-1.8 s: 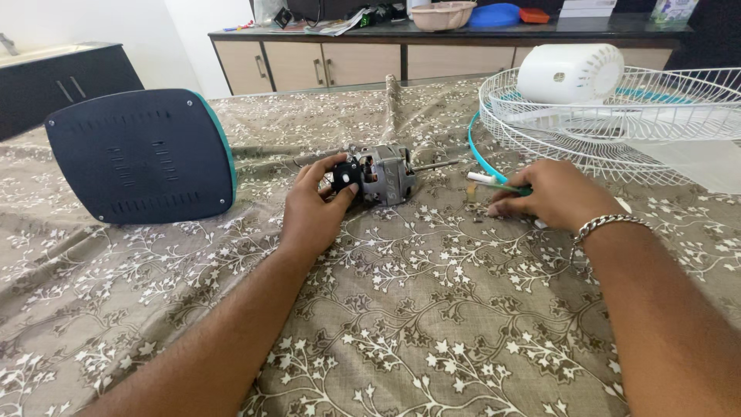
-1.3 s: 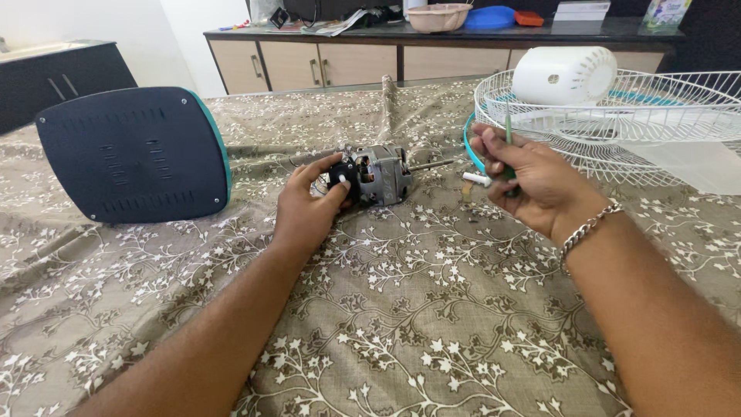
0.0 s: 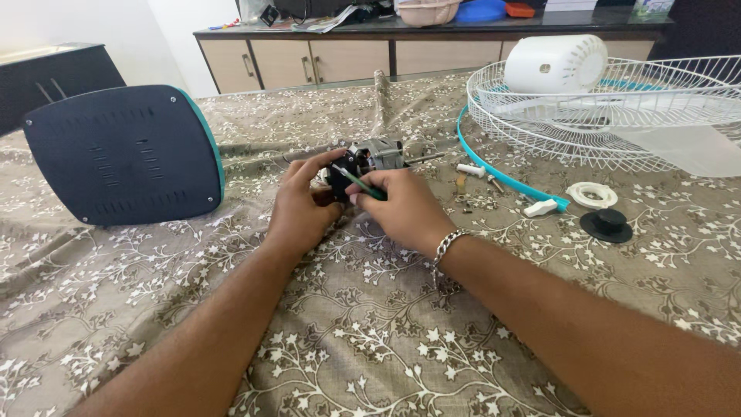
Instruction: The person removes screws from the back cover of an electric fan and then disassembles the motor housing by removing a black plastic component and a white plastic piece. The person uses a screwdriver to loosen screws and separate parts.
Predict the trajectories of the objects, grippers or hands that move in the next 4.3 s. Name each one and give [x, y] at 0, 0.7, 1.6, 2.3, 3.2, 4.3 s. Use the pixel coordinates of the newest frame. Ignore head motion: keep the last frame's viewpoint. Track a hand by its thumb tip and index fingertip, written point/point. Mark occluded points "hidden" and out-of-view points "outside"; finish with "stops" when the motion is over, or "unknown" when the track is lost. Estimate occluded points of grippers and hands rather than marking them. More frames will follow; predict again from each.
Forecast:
green-handled screwdriver: [361, 184] [359, 185] [378, 174] [408, 175] [368, 180] [370, 202]
left hand: [343, 206]/[344, 148] [339, 206]/[345, 150] [357, 203]/[345, 150] [359, 212]/[351, 159] [351, 201]/[343, 154] [341, 208]/[340, 154]
right hand: [355, 198]/[351, 197] [350, 197]/[352, 194] [372, 184]/[368, 168] [403, 182]/[412, 170] [370, 195]/[379, 183] [364, 212]/[376, 200]

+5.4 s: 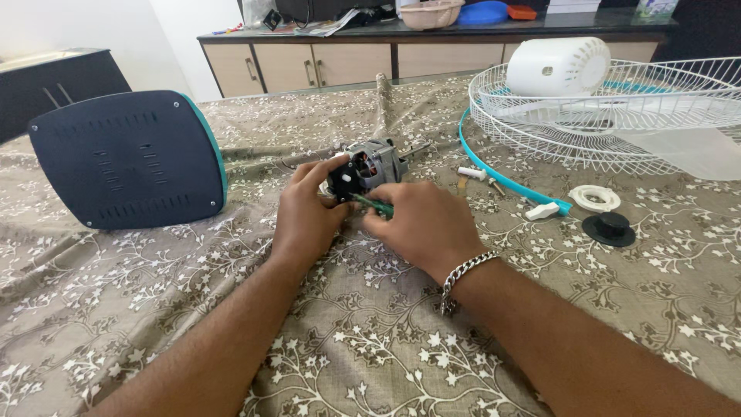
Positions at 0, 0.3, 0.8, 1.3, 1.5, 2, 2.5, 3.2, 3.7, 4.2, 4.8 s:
right hand: [368, 220]/[375, 202] [365, 223]/[371, 205] [367, 222]/[371, 208] [363, 223]/[367, 196] [362, 214]/[374, 207] [364, 216]/[382, 204] [364, 217]/[385, 193] [364, 219]/[389, 204] [366, 213]/[384, 221] [364, 218]/[387, 209] [367, 211]/[379, 205]

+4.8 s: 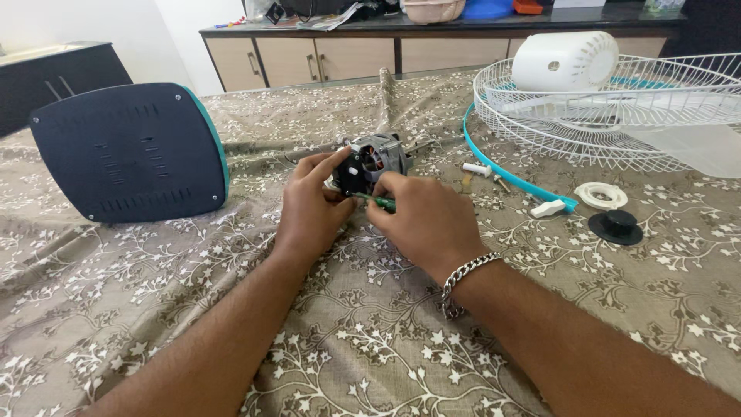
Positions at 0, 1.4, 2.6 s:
right hand: [370, 206]/[383, 200] [374, 209]/[383, 205] [369, 205]/[378, 222]

